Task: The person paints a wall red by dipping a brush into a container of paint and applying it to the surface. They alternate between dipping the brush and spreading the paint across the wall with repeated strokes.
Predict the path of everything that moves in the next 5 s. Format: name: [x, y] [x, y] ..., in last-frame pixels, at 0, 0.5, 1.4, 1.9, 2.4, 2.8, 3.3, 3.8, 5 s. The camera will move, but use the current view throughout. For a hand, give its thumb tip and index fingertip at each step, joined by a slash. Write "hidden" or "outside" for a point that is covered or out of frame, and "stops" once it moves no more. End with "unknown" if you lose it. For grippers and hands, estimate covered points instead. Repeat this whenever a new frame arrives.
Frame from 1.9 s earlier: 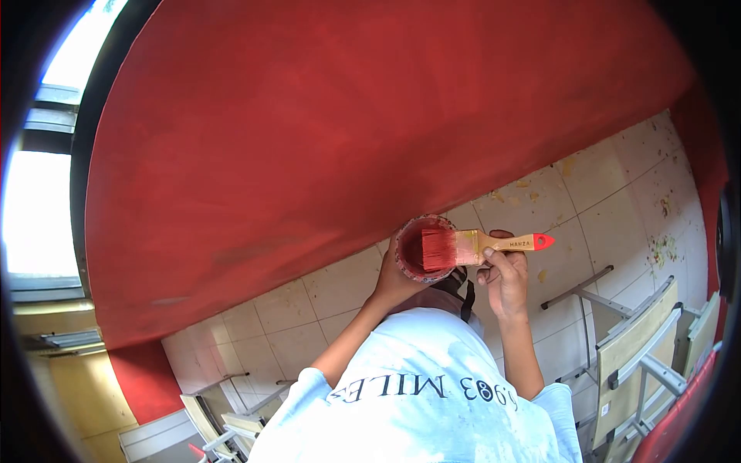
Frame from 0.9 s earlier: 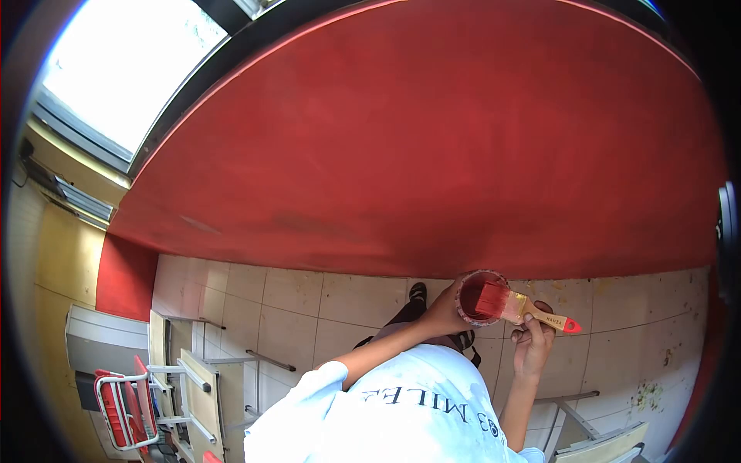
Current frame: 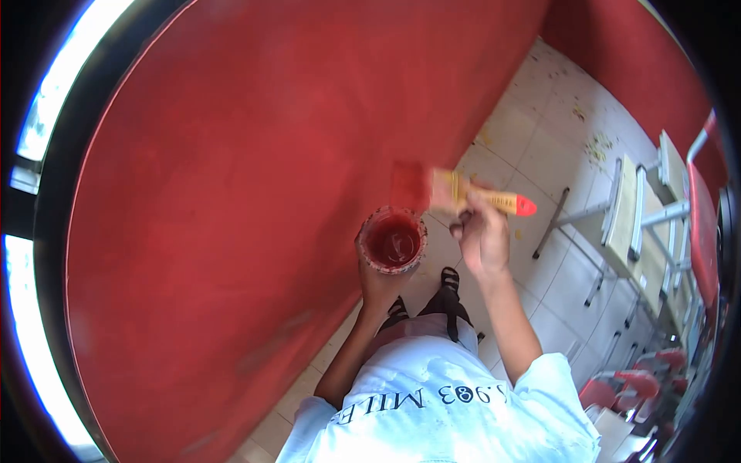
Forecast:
paintbrush with red-tipped wooden handle: [456, 192] [423, 201] [408, 11] [394, 144] [406, 205] [403, 208] [398, 204] [393, 172] [445, 112]
plastic cup of red paint: [393, 241] [334, 309] [334, 315] [314, 323] [307, 331] hidden hidden hidden [315, 321]
left hand: [422, 255]/[377, 219] [364, 327]/[326, 291] [365, 333]/[325, 293] [348, 350]/[307, 304] [339, 353]/[300, 313] unknown
right hand: [475, 192]/[473, 183] [422, 187]/[425, 186] [420, 18]/[439, 4] [381, 124]/[381, 131] [396, 189]/[399, 188] [400, 189]/[401, 191] [397, 196]/[402, 194] [393, 167]/[397, 164] [445, 108]/[443, 106]

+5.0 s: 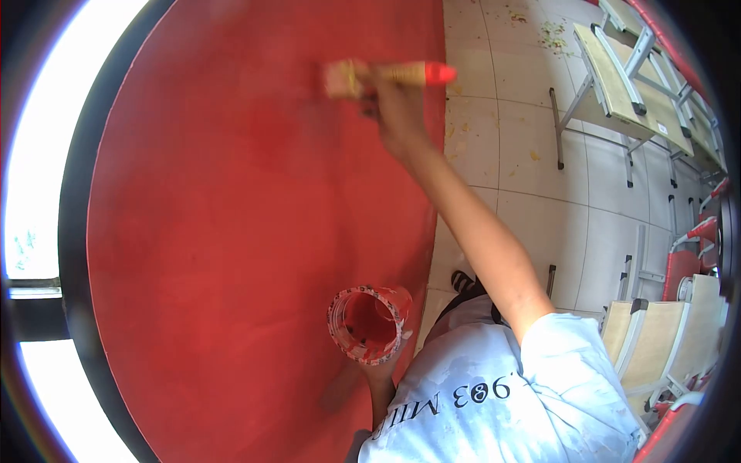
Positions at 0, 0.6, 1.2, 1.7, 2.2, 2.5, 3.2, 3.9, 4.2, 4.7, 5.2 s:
paintbrush with red-tipped wooden handle: [370, 76] outside [226, 10] [230, 46] [334, 110] [308, 95] [344, 138] [360, 176] [344, 166] [268, 124] [368, 173]
plastic cup of red paint: [368, 324] [370, 321] [370, 323] [370, 322] [375, 319] [373, 320] [374, 323] [399, 373] [395, 379] [400, 373] [395, 385]
left hand: [412, 330]/[356, 307] [413, 333]/[354, 302] [415, 333]/[355, 303] [415, 336]/[356, 300] [418, 330]/[366, 302] [416, 333]/[359, 304] [422, 341]/[369, 310] [440, 378]/[384, 358] [437, 381]/[377, 366] [443, 376]/[383, 357] [437, 387]/[383, 372]
right hand: [366, 73]/[367, 73] outside outside [203, 42]/[223, 27] [319, 101]/[333, 87] [297, 85]/[313, 69] [339, 139]/[349, 126] [343, 179]/[344, 173] [327, 169]/[325, 161] [247, 106]/[258, 81] [356, 171]/[361, 163]

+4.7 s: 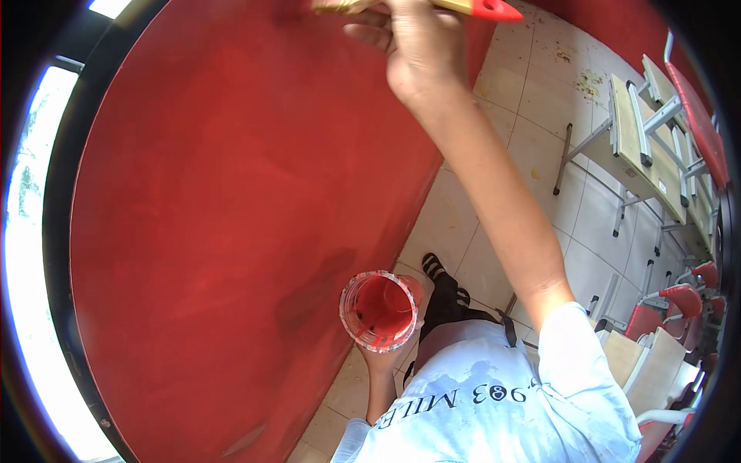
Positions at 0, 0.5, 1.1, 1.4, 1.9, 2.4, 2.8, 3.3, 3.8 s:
paintbrush with red-tipped wooden handle: [376, 5] [405, 105] [493, 264] [522, 281] [528, 362] [433, 366] [406, 345] [409, 293] [400, 237]
plastic cup of red paint: [380, 310] [372, 321] [364, 355] [410, 336] [482, 335] [435, 350] [382, 352] [351, 336] [327, 376]
left hand: [423, 324]/[366, 290] [416, 333]/[362, 305] [403, 360]/[347, 340] [440, 348]/[396, 318] [499, 344]/[472, 315] [458, 355]/[424, 333] [407, 360]/[370, 331] [377, 351]/[337, 322] [361, 388]/[321, 359]
right hand: outside [396, 99]/[400, 95] [494, 260]/[494, 257] [523, 282]/[526, 275] [527, 366]/[531, 362] [445, 367]/[441, 365] [410, 352]/[414, 327] [416, 299]/[412, 281] [396, 234]/[400, 228]

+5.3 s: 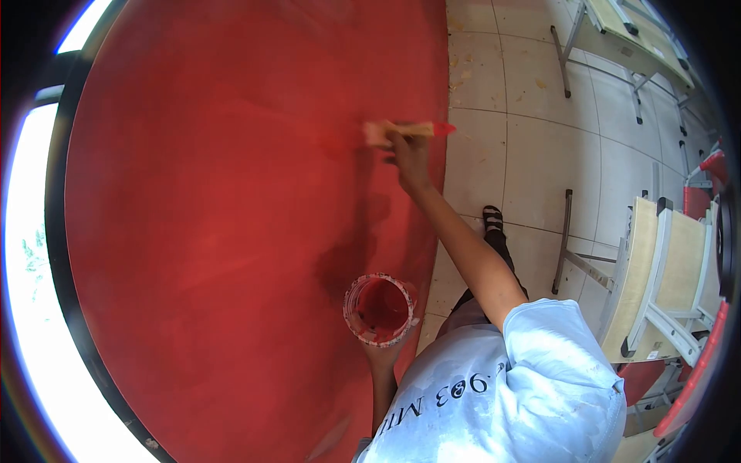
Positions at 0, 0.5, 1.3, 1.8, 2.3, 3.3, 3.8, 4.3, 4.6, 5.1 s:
paintbrush with red-tipped wooden handle: [397, 132] [388, 153] [469, 166] [448, 195] [378, 147] [470, 164] [583, 172] [618, 154] [627, 84] hidden
plastic cup of red paint: [379, 309] [381, 308] [380, 327] [383, 318] [383, 318] [385, 316] [401, 297] [516, 121] [500, 13] outside
left hand: [419, 320]/[367, 290] [422, 319]/[370, 289] [421, 340]/[368, 308] [418, 321]/[367, 302] [415, 322]/[379, 316] [423, 319]/[382, 307] [464, 303]/[385, 268] [558, 158]/[498, 94] [538, 36]/outside outside
right hand: [392, 130]/[396, 124] [385, 156]/[387, 147] [466, 167]/[469, 154] [446, 194]/[449, 186] [375, 149]/[377, 141] [465, 162]/[467, 159] [581, 170]/[582, 166] [619, 152]/[619, 151] [630, 79]/[630, 81] unknown

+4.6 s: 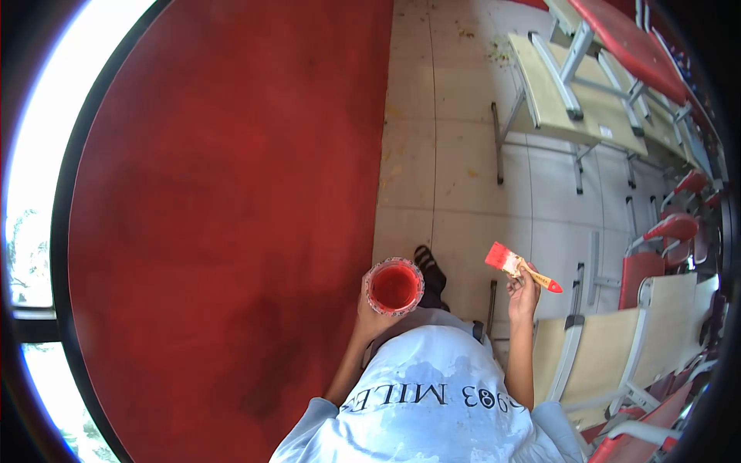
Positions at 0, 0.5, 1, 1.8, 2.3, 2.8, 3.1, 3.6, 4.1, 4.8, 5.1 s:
paintbrush with red-tipped wooden handle: [521, 267] [443, 126] [396, 88] [394, 34] [398, 30] [401, 39] [391, 33] outside [345, 25] [335, 15] outside
plastic cup of red paint: [394, 287] [383, 166] [395, 103] [390, 63] [392, 57] [390, 59] [372, 49] [325, 23] [313, 73] [318, 69] [322, 76]
left hand: [416, 304]/[385, 264] [409, 181]/[374, 147] [413, 111]/[389, 94] [411, 62]/[376, 58] [411, 56]/[375, 53] [407, 57]/[375, 57] [389, 49]/[358, 43] [346, 23]/[312, 23] [338, 74]/[300, 70] [346, 67]/[313, 65] [350, 75]/[317, 72]
right hand: [524, 266]/[528, 260] [445, 129]/[446, 115] [407, 91]/[394, 83] [397, 36]/[387, 34] [399, 30]/[394, 30] [404, 34]/[400, 37] [393, 28]/[393, 29] outside [341, 21]/[343, 24] [329, 13]/[330, 15] outside

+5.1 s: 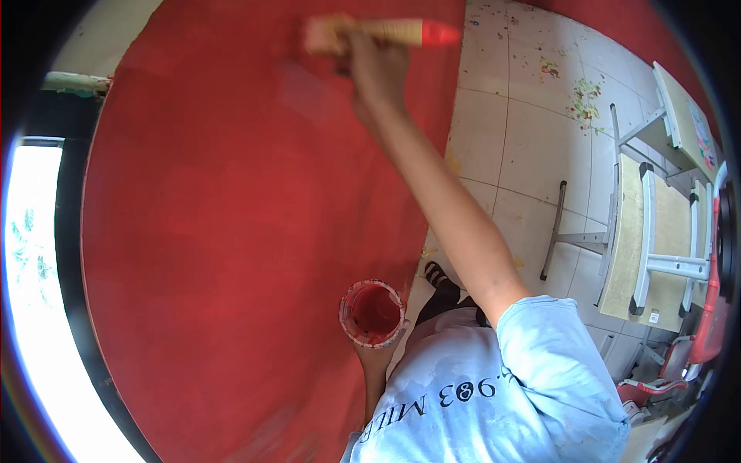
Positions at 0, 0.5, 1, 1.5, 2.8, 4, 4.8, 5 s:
paintbrush with red-tipped wooden handle: [361, 35] [351, 8] [390, 118] [414, 169] [396, 152] [410, 188] [408, 196] [383, 165]
plastic cup of red paint: [372, 313] [368, 308] [366, 310] [368, 314] [364, 325] [358, 330] [361, 337] [363, 335]
left hand: [410, 323]/[365, 296] [404, 315]/[363, 289] [406, 320]/[356, 291] [411, 326]/[357, 293] [403, 334]/[350, 307] [399, 343]/[342, 313] [399, 345]/[351, 321] [400, 345]/[354, 316]
right hand: [349, 30]/[350, 31] [330, 1]/[331, 5] [384, 109]/[385, 116] [402, 160]/[403, 159] [383, 145]/[388, 142] [404, 183]/[408, 181] [399, 191]/[402, 186] [373, 163]/[377, 158]

